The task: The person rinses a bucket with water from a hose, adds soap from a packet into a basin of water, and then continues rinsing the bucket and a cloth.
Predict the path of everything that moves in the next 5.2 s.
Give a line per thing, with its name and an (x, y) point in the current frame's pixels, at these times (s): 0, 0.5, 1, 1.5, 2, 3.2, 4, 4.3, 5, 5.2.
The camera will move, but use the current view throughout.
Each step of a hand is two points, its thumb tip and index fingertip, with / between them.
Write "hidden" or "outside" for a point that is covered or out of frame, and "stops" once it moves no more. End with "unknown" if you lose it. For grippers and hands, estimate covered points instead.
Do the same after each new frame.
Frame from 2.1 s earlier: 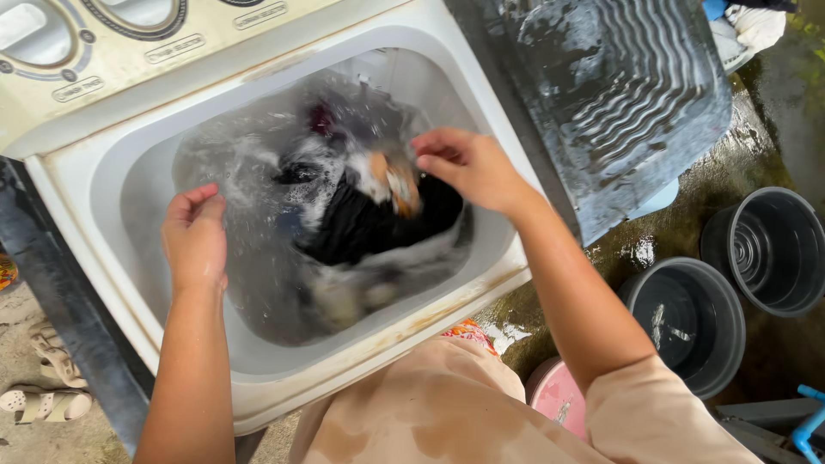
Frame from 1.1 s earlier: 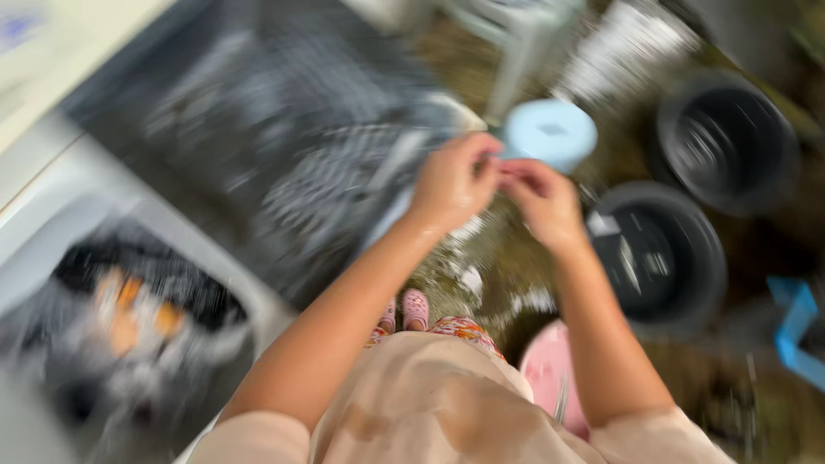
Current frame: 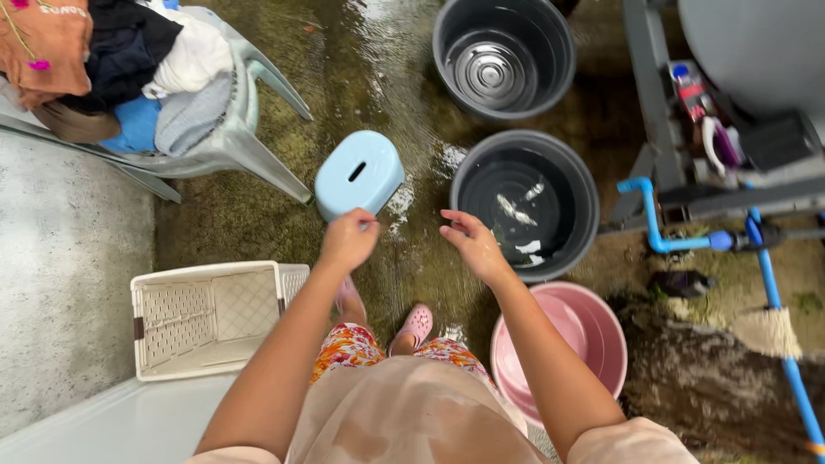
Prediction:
light blue plastic stool: (358, 175) (358, 175) (358, 175) (367, 129) (376, 137) (401, 128) (408, 151) (432, 153) (490, 135) (490, 135)
blue tap valve handle: (727, 241) (727, 241) hidden hidden hidden hidden hidden hidden (674, 237) (663, 248)
left hand: (376, 222)/(371, 217) (266, 172)/(263, 174) (338, 225)/(324, 202) (363, 208)/(329, 182) (357, 215)/(327, 186) (389, 160)/(377, 155) (393, 185)/(387, 182) (429, 182)/(410, 170) (529, 186)/(515, 185) (520, 186)/(508, 185)
right hand: (444, 230)/(443, 214) (386, 149)/(380, 149) (346, 192)/(342, 173) (400, 137)/(406, 119) (368, 196)/(364, 173) (437, 168)/(424, 167) (445, 196)/(443, 193) (514, 213)/(523, 212) (681, 230)/(690, 224) (691, 221)/(688, 225)

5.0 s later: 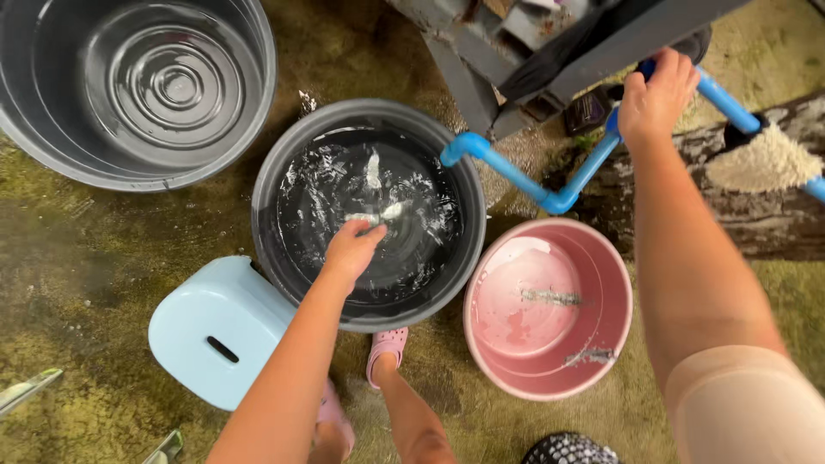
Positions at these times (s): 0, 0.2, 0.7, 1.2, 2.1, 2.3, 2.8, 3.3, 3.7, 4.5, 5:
small white labeled bucket: hidden hidden hidden hidden outside (583, 307) (405, 263) (385, 237) (354, 209) (369, 193) (291, 154)
blue tap valve handle: (634, 93) (626, 115) (610, 125) (580, 126) (580, 126) (580, 126) (580, 126) hidden hidden hidden hidden
left hand: (381, 230)/(367, 227) (374, 229)/(361, 230) (376, 214)/(371, 218) (398, 44)/(390, 38) (398, 41)/(398, 47) (349, 127)/(346, 130) (346, 200)/(341, 196) (327, 214)/(323, 213) (347, 207)/(316, 174) (335, 195)/(327, 186) (271, 180)/(315, 197)
right hand: (642, 82)/(651, 62) (649, 54)/(647, 61) (611, 96)/(614, 98) outside outside (613, 375)/(602, 345) (450, 283)/(439, 289) (409, 250)/(408, 255) (387, 227)/(383, 222) (379, 205)/(384, 202) (264, 167)/(261, 159)

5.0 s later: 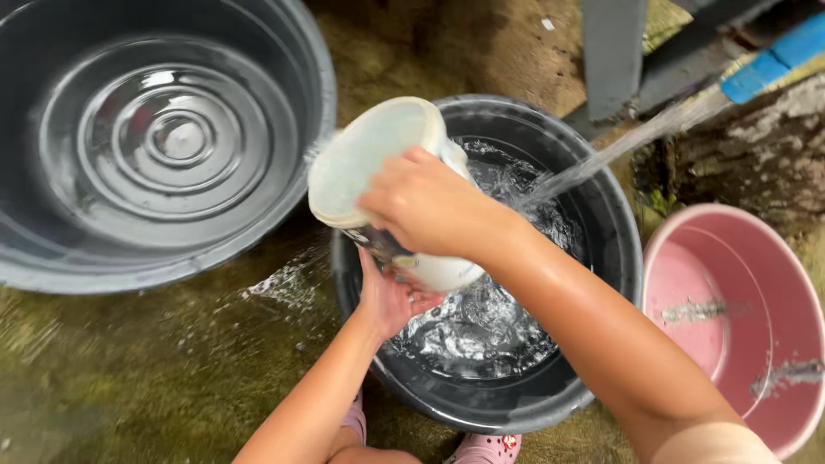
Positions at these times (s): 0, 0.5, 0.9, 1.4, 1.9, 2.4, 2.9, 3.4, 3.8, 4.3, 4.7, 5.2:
small white labeled bucket: (397, 193) (336, 163) (332, 142) (496, 240) (503, 255) (489, 251) (481, 246) (420, 170) (332, 122) (429, 132) (505, 199) (548, 196)
large dark gray basin: (148, 129) (148, 129) (148, 129) (148, 129) (178, 143) (270, 135) stops
left hand: (362, 242)/(419, 250) (330, 224)/(391, 208) (380, 221)/(409, 218) (393, 248)/(381, 241) (273, 247)/(268, 233) (432, 240)/(418, 225) (437, 253)/(435, 242) (347, 188)/(334, 157) (255, 158)/(284, 142) (343, 153)/(357, 138) (489, 157)/(496, 125) (522, 166)/(524, 134)
right hand: (382, 223)/(374, 210) (245, 197)/(231, 202) (233, 199)/(230, 194) (467, 266)/(475, 229) (436, 276)/(437, 253) (479, 226)/(492, 202) (546, 248)/(524, 247) (503, 187)/(482, 180) (418, 143)/(436, 85) (519, 149)/(525, 119) (613, 130)/(592, 152) (569, 151)/(562, 147)

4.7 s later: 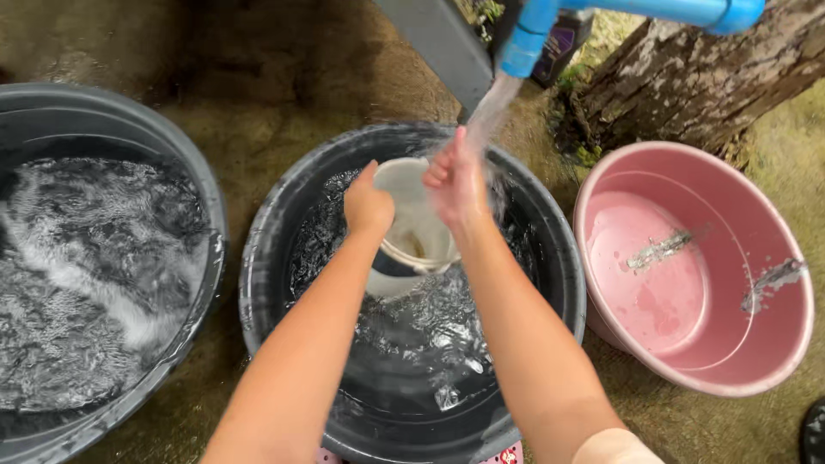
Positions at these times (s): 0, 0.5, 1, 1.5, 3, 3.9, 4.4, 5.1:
small white labeled bucket: (410, 226) (450, 207) (456, 211) (434, 198) (400, 280) (142, 249) (249, 217) (403, 314)
left hand: (376, 195)/(371, 163) (414, 189)/(402, 160) (420, 182)/(415, 160) (390, 199)/(377, 164) (381, 309)/(367, 305) outside/(29, 271) (152, 254)/(172, 251) (359, 286)/(355, 301)
right hand: (463, 130)/(456, 157) (436, 163)/(429, 162) (434, 174)/(425, 175) (462, 170)/(461, 160) (441, 253)/(448, 270) (260, 258)/(258, 213) (314, 222)/(349, 188) (444, 290)/(461, 307)

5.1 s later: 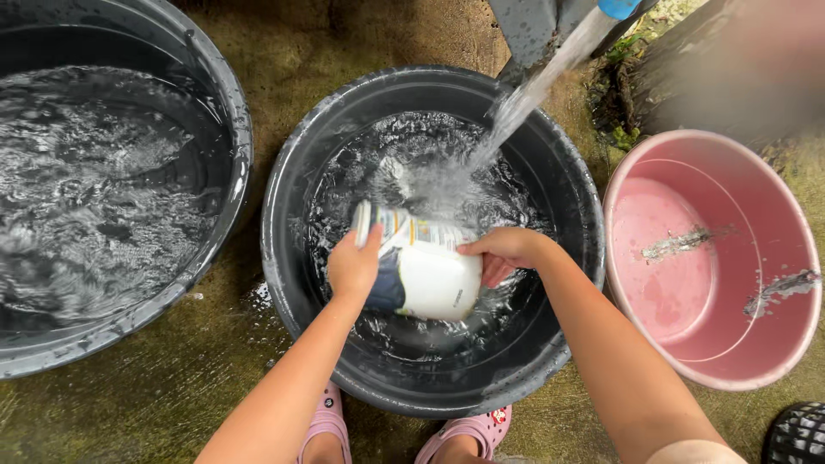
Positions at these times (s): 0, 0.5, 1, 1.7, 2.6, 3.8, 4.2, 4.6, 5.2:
small white labeled bucket: (418, 264) (334, 182) (213, 94) (437, 246) (370, 224) (369, 186) (435, 247) (430, 249) (395, 239)
left hand: (381, 228)/(373, 243) (273, 161)/(266, 168) (34, 100)/(83, 84) (389, 219)/(388, 233) (379, 206)/(363, 223) (293, 173)/(297, 184) (407, 230)/(398, 238) (393, 234)/(387, 237) (423, 222)/(407, 227)
right hand: (463, 249)/(473, 269) (447, 180)/(425, 190) (438, 158)/(419, 165) (475, 235)/(469, 231) (442, 230)/(422, 231) (425, 189)/(441, 136) (473, 251)/(481, 231) (461, 255)/(469, 239) (467, 246)/(457, 243)

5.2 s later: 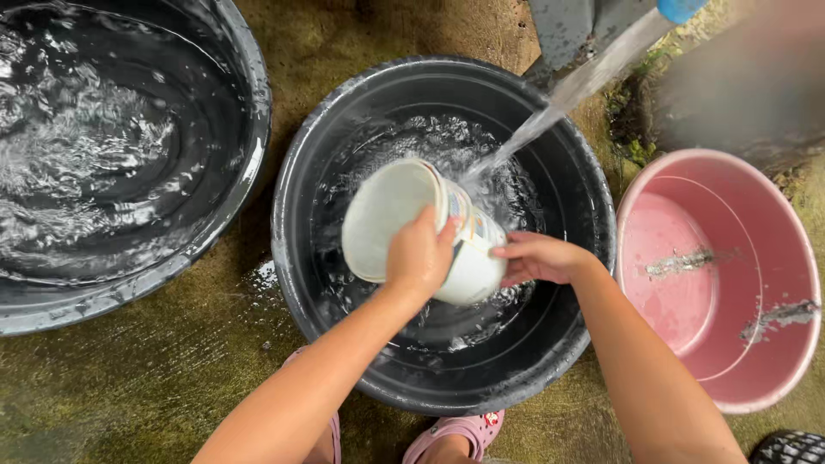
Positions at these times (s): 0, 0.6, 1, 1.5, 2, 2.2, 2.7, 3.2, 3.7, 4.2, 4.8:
small white labeled bucket: (423, 232) (263, 114) (251, 80) (495, 255) (474, 262) (471, 261) (419, 239) (234, 135) (258, 126) (454, 167) (463, 170)
left hand: (456, 219)/(438, 221) (166, 108)/(179, 99) (112, 87)/(138, 76) (441, 221)/(439, 233) (450, 244)/(436, 240) (439, 244)/(428, 243) (454, 230)/(440, 224) (142, 120)/(145, 104) (142, 125)/(173, 107) (459, 218)/(463, 215) (451, 231)/(459, 226)
right hand: (496, 249)/(483, 244) (452, 144)/(418, 98) (467, 139)/(429, 59) (535, 237)/(547, 239) (515, 264)/(513, 263) (507, 261)/(511, 259) (498, 258)/(482, 260) (370, 166)/(347, 125) (393, 124)/(381, 91) (526, 123)/(522, 116) (494, 157)/(494, 149)

